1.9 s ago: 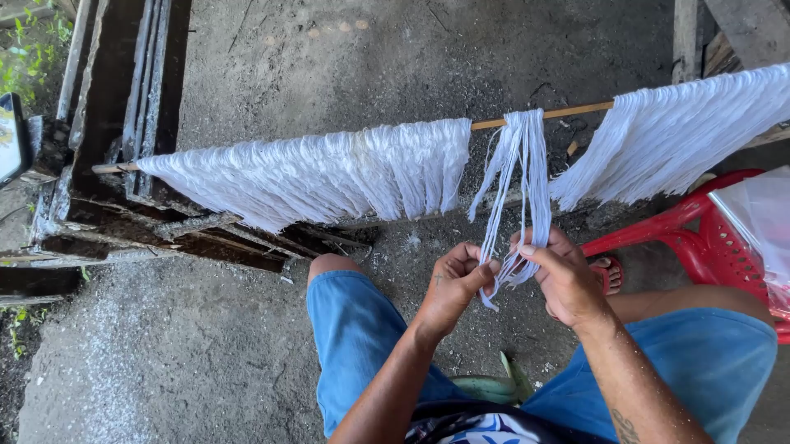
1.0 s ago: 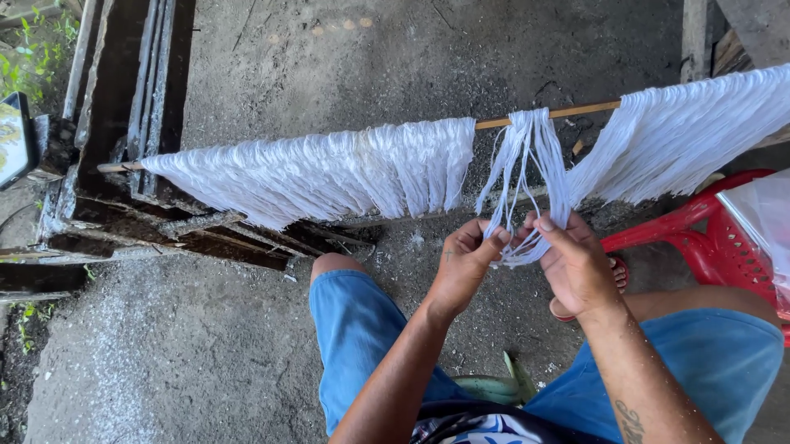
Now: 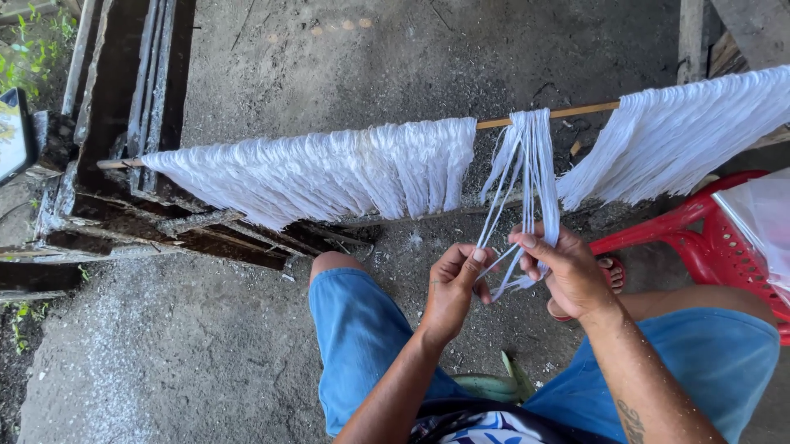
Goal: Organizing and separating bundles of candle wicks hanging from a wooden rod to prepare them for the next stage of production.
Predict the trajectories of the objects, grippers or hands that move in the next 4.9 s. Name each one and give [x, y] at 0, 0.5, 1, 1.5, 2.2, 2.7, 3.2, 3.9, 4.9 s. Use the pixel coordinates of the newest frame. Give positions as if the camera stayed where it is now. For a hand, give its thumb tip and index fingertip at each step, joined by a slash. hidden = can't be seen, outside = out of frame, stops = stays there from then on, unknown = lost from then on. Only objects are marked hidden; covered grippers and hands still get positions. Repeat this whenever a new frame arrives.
bundle of white candle wicks: [528, 187] [524, 186] [531, 193] [548, 191] [536, 192] [534, 191] [528, 199] [504, 199] [512, 195]
left hand: [479, 250]/[490, 256] [486, 259]/[484, 253] [476, 263]/[476, 269] [500, 254]/[506, 243] [507, 236]/[502, 230] [479, 245]/[488, 246] [476, 277]/[479, 276] [479, 268]/[475, 270] [492, 272]/[482, 271]
right hand: [519, 238]/[515, 235] [506, 243]/[502, 242] [522, 244]/[521, 244] [555, 246]/[537, 258] [540, 232]/[538, 243] [555, 245]/[551, 258] [554, 267]/[561, 282] [515, 254]/[515, 248] [515, 257]/[509, 250]

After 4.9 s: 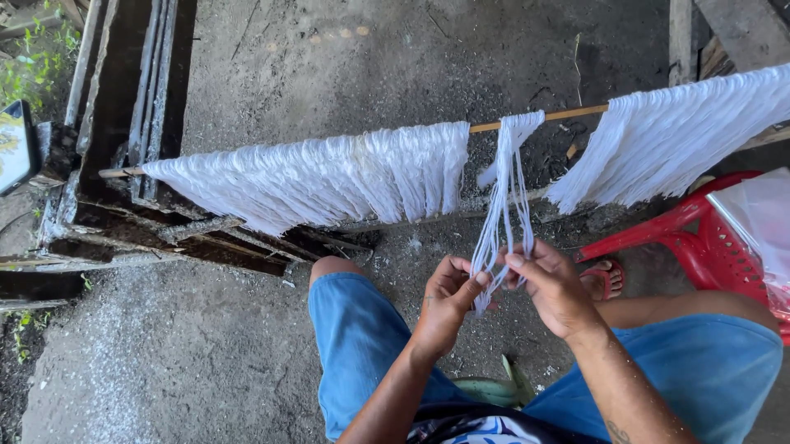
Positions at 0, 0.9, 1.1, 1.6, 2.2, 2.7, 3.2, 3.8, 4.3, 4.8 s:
bundle of white candle wicks: [506, 197] [507, 201] [509, 197] [502, 200] [509, 199] [507, 201] [512, 202] [540, 193] [638, 165] hidden
left hand: [488, 273]/[478, 273] [475, 258]/[483, 245] [470, 257]/[487, 264] [476, 276]/[484, 273] [468, 270]/[482, 273] [487, 288]/[493, 299] [477, 288]/[486, 299] [490, 310]/[486, 320] [481, 308]/[480, 317] [448, 172]/[452, 158]
right hand: [510, 258]/[505, 251] [507, 261]/[501, 259] [531, 253]/[516, 259] [505, 255]/[492, 253] [514, 261]/[506, 261] [513, 263]/[507, 264] [515, 257]/[512, 269] [566, 251]/[554, 251] [631, 233]/[631, 236] [478, 158]/[473, 144]

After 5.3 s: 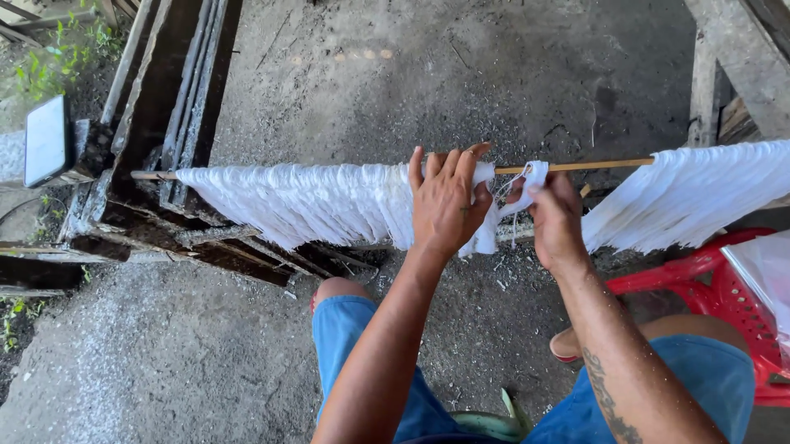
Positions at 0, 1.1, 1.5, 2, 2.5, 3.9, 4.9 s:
bundle of white candle wicks: [525, 195] [560, 226] [588, 241] [559, 232] [553, 241] [549, 245] [547, 234]
left hand: [479, 190]/[481, 146] [528, 258]/[532, 228] [502, 227]/[501, 211] [557, 275]/[553, 273] [559, 282]/[550, 278] [541, 293]/[545, 297] [544, 264]/[537, 272]
right hand: [528, 186]/[527, 181] [553, 278]/[544, 274] [598, 288]/[579, 286] [551, 266]/[547, 261] [574, 269]/[572, 270] [564, 282]/[557, 269] [553, 274]/[553, 278]

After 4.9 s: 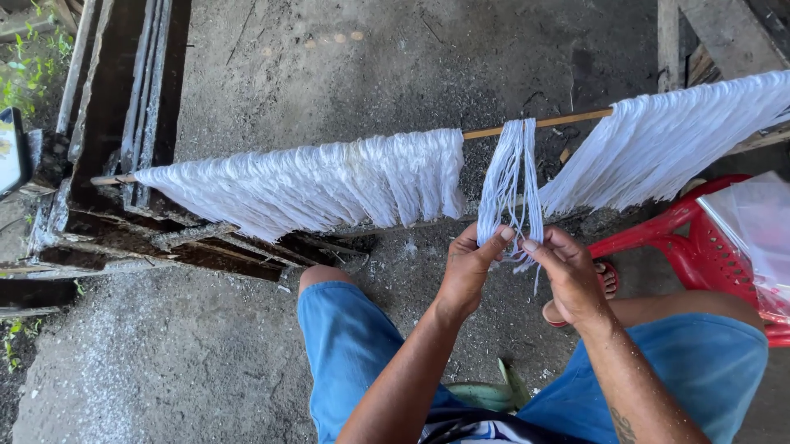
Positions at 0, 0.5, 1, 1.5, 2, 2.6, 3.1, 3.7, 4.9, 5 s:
bundle of white candle wicks: [507, 197] [506, 196] [504, 205] [517, 199] [517, 201] [525, 206] [518, 206] [518, 207] [528, 204] [522, 206]
left hand: [512, 229]/[507, 237] [493, 230]/[496, 235] [488, 264]/[495, 263] [465, 249]/[481, 246] [479, 265]/[480, 261] [467, 269]/[475, 268] [489, 274]/[484, 273] [499, 254]/[499, 255] [483, 301]/[489, 300] [495, 309]/[494, 313]
right hand: [521, 237]/[522, 241] [548, 228]/[547, 233] [517, 241]/[509, 235] [537, 244]/[519, 236] [515, 253]/[509, 250] [537, 252]/[524, 252] [499, 260]/[504, 263] [500, 265]/[505, 266] [527, 255]/[524, 259] [509, 267]/[491, 258]

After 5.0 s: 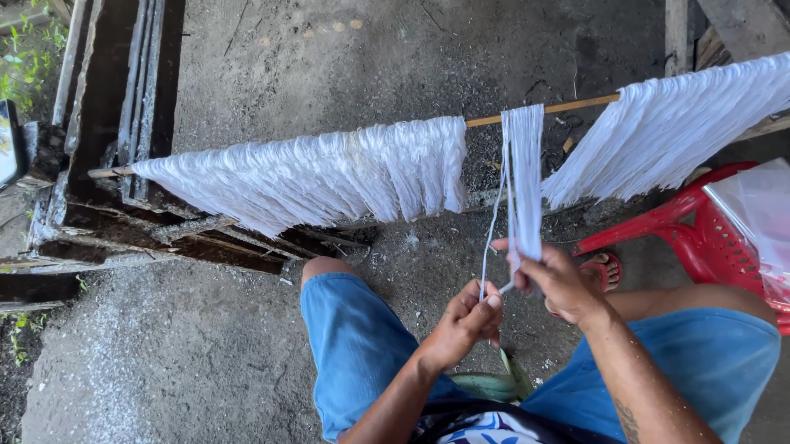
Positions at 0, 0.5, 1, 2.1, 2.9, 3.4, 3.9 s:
bundle of white candle wicks: [525, 195] [520, 206] [518, 194] [514, 182] [528, 197] [639, 163] hidden
left hand: [497, 299]/[496, 303] [493, 212]/[505, 203] [550, 229]/[540, 228] [533, 210]/[530, 212] [531, 290]/[535, 311] [467, 249]/[472, 243] [446, 140]/[452, 114]
right hand: [511, 257]/[493, 248] [504, 296]/[497, 307] [528, 221]/[523, 216] [552, 211]/[556, 202] [522, 225]/[518, 240] [667, 220]/[656, 219] [464, 139]/[467, 119]

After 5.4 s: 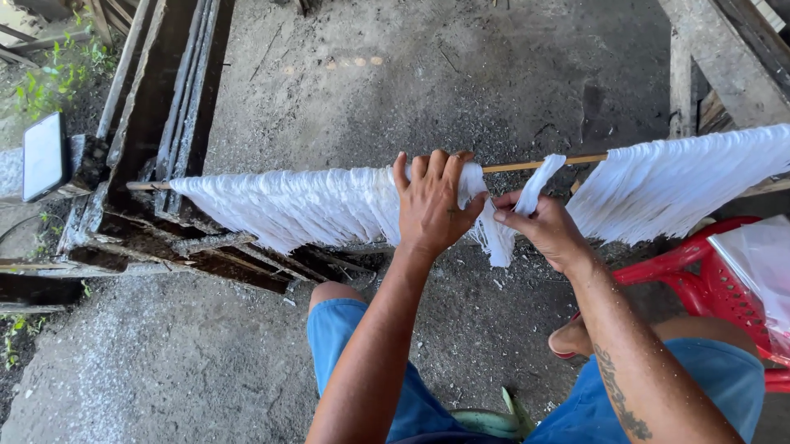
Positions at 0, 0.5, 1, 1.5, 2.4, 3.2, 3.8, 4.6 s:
bundle of white candle wicks: [523, 207] [543, 204] [546, 218] [547, 230] [546, 235] [539, 237] [539, 229] [523, 226]
left hand: [484, 198]/[465, 158] [474, 197]/[463, 155] [498, 217]/[497, 176] [512, 246]/[515, 232] [544, 268]/[543, 268] [552, 270]/[546, 276] [540, 258]/[533, 266] [514, 260]/[512, 254]
right hand: [496, 217]/[499, 202] [532, 196]/[518, 185] [521, 267]/[509, 270] [532, 289]/[514, 299] [554, 260]/[551, 259] [586, 277]/[587, 272] [585, 281]/[583, 277] [570, 265]/[562, 256]

